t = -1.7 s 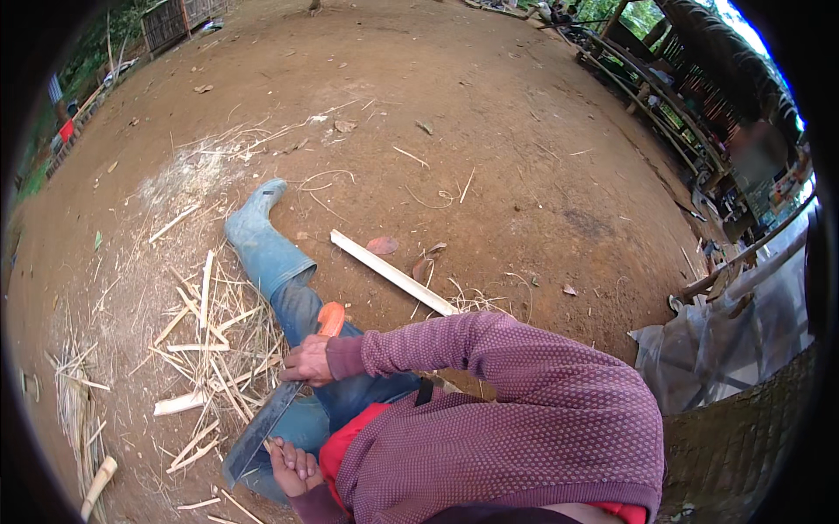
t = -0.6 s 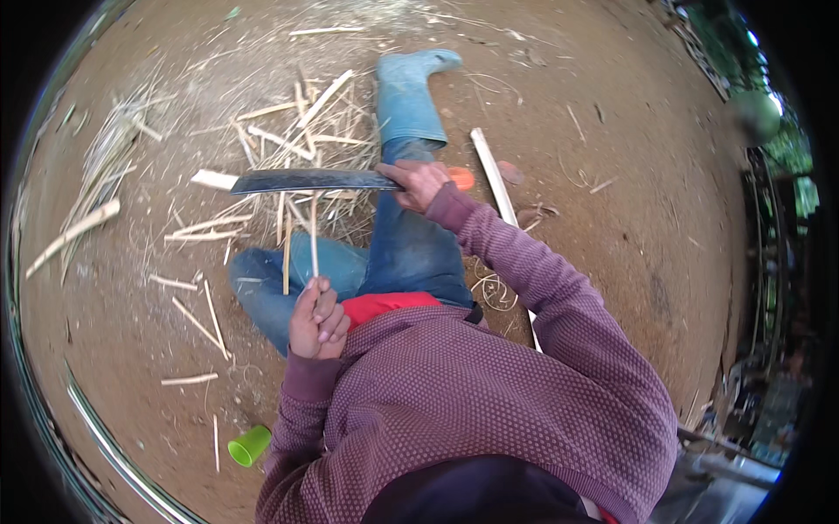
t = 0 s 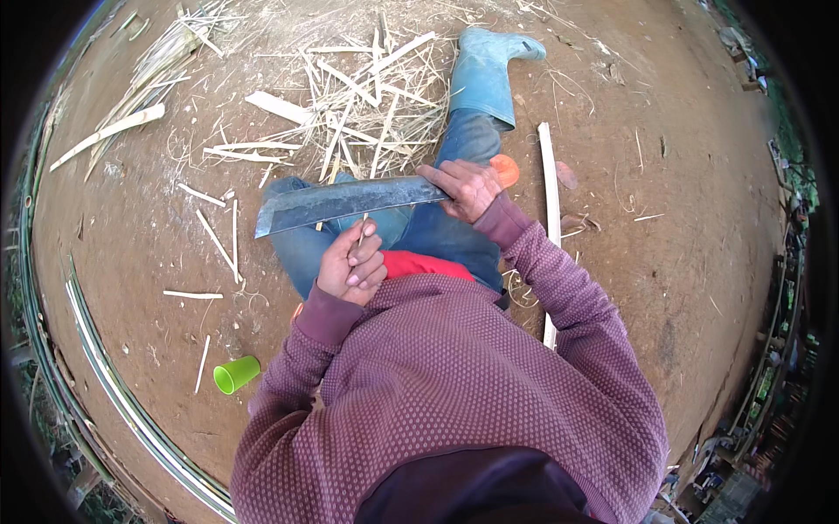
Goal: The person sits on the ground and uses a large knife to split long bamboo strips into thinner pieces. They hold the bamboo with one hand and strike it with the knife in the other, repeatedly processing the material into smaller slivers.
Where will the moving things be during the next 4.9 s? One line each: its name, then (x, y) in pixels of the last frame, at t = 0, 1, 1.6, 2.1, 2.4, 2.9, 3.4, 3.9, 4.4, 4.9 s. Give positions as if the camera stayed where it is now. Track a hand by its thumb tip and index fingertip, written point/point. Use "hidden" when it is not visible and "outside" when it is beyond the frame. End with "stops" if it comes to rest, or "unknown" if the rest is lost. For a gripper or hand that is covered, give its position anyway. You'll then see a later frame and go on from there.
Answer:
machete with orange handle: (378, 195) (376, 184) (404, 139) (434, 115) (381, 197) (397, 176) (396, 164) (399, 143) (429, 123) (394, 155)
thin whittled bamboo strip: (366, 216) (386, 167) (374, 182) (389, 172) (385, 167) (388, 179) (377, 180) (374, 184) (374, 174) (378, 172)
left hand: (358, 223)/(366, 231) (378, 220)/(386, 238) (370, 229)/(375, 245) (374, 228)/(382, 243) (370, 224)/(378, 234) (372, 230)/(375, 241) (362, 227)/(357, 231) (360, 229)/(355, 231) (358, 228)/(355, 230) (362, 227)/(367, 239)
right hand: (446, 188)/(430, 165) (440, 190)/(423, 167) (454, 170)/(442, 146) (475, 150)/(467, 132) (448, 207)/(433, 181) (460, 184)/(450, 166) (455, 183)/(443, 162) (452, 176)/(438, 151) (471, 160)/(465, 139) (453, 168)/(443, 147)

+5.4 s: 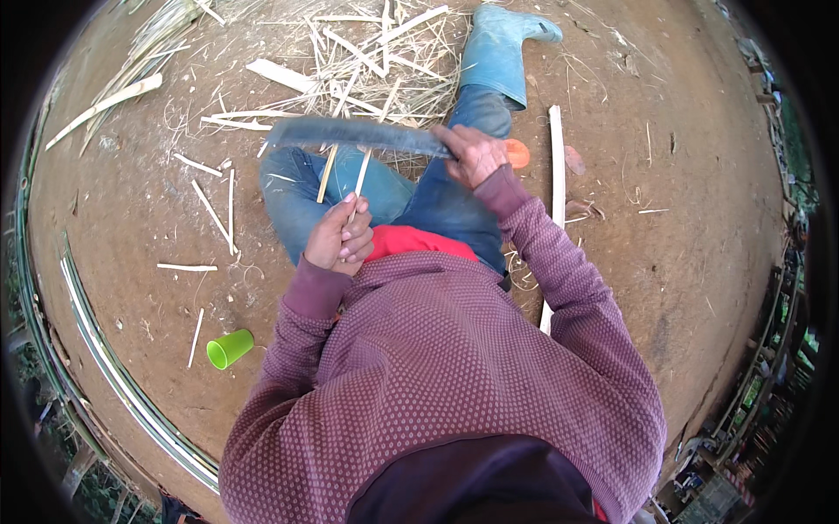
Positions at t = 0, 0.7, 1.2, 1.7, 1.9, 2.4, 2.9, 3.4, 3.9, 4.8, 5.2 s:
machete with orange handle: (388, 138) (401, 89) (432, 53) (422, 48) (421, 62) (414, 61) (408, 55) (385, 61) (338, 74) (321, 99) (398, 93)
thin whittled bamboo strip: (370, 149) (369, 142) (377, 130) (391, 158) (391, 143) (367, 150) (389, 143) (387, 182) (364, 187) (341, 187) (313, 177)
left hand: (350, 195)/(362, 207) (356, 192)/(362, 203) (357, 193)/(363, 205) (375, 194)/(391, 211) (376, 192)/(394, 210) (366, 182)/(385, 195) (381, 182)/(398, 193) (371, 169)/(372, 158) (342, 111)/(340, 107) (314, 118)/(308, 115) (257, 120)/(262, 119)
right hand: (450, 156)/(437, 131) (450, 121)/(440, 97) (431, 90)/(437, 98) (413, 93)/(419, 109) (414, 105)/(416, 118) (400, 111)/(404, 123) (393, 103)/(398, 115) (389, 118)/(393, 131) (356, 135)/(365, 148) (335, 154)/(343, 159) (389, 144)/(390, 157)

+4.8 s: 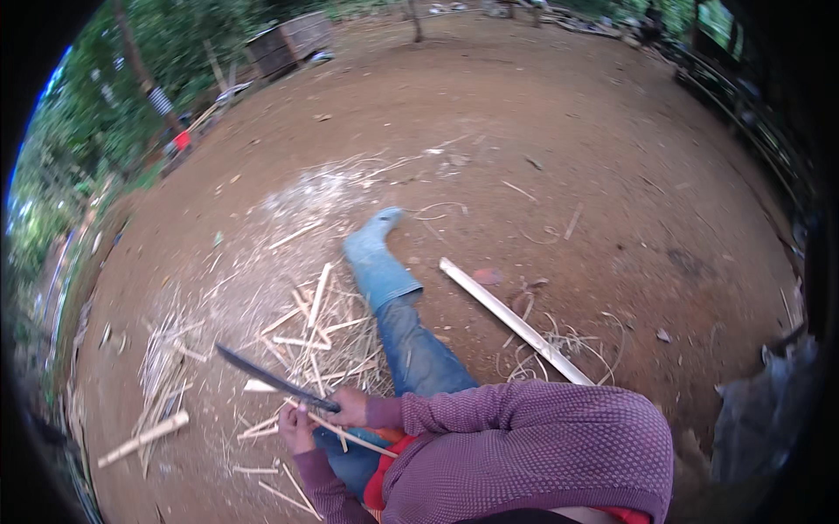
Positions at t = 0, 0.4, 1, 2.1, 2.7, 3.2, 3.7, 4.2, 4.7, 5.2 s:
machete with orange handle: (296, 392) (333, 361) (345, 351) (356, 376) (365, 312) (337, 402) (339, 392) (341, 354) (353, 343) (394, 349)
thin whittled bamboo strip: (347, 435) (336, 438) (319, 405) (347, 360) (343, 375) (321, 386) (316, 388) (308, 413) (278, 476) (286, 486)
left hand: (301, 405)/(298, 404) (274, 420)/(277, 418) (270, 424)/(269, 416) (350, 403)/(350, 403) (344, 425)/(348, 424) (330, 418)/(331, 411) (330, 430)/(332, 423) (325, 455)/(333, 448) (304, 498)/(308, 492) (314, 491)/(300, 503)
right hand: (327, 418)/(336, 418) (351, 393)/(360, 399) (363, 377)/(372, 385) (405, 366)/(381, 354) (407, 319)/(393, 309) (386, 387)/(363, 379) (379, 372)/(356, 367) (384, 346)/(365, 341) (388, 349)/(383, 344) (418, 359)/(416, 361)

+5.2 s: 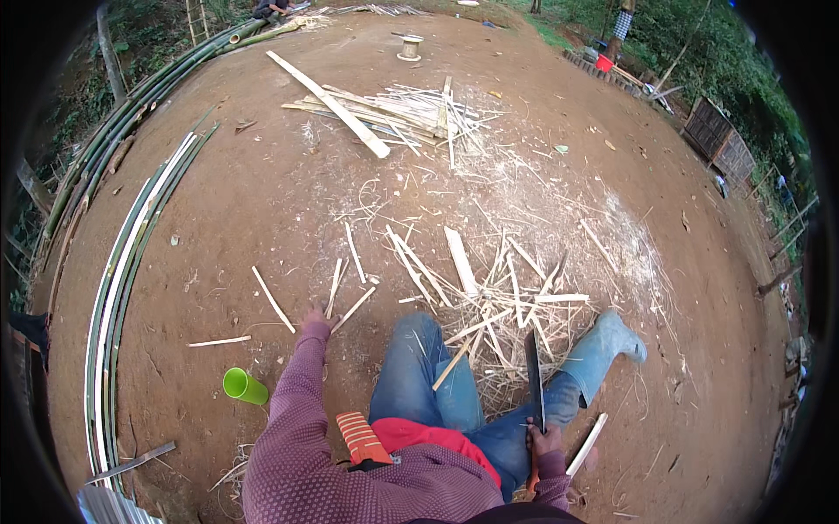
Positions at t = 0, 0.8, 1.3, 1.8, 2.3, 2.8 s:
thin whittled bamboo strip: (337, 286) (298, 278) (270, 300) (351, 247) (354, 266) (356, 297)
short thin bamboo strip: (333, 287) (297, 279) (272, 300) (350, 247) (355, 266) (356, 298)
short thin bamboo strip: (353, 309) (299, 283) (275, 302) (355, 250) (363, 272) (365, 310)
short flat bamboo strip: (273, 300) (273, 300) (268, 293) (348, 248) (352, 262) (356, 284)
short flat bamboo strip: (354, 252) (354, 252) (354, 252) (366, 240) (366, 265) (384, 277)
left hand: (340, 319)/(319, 301) (312, 300)/(304, 301) (285, 318)/(276, 324) (360, 265)/(348, 269) (365, 290)/(363, 293) (367, 309)/(368, 304)

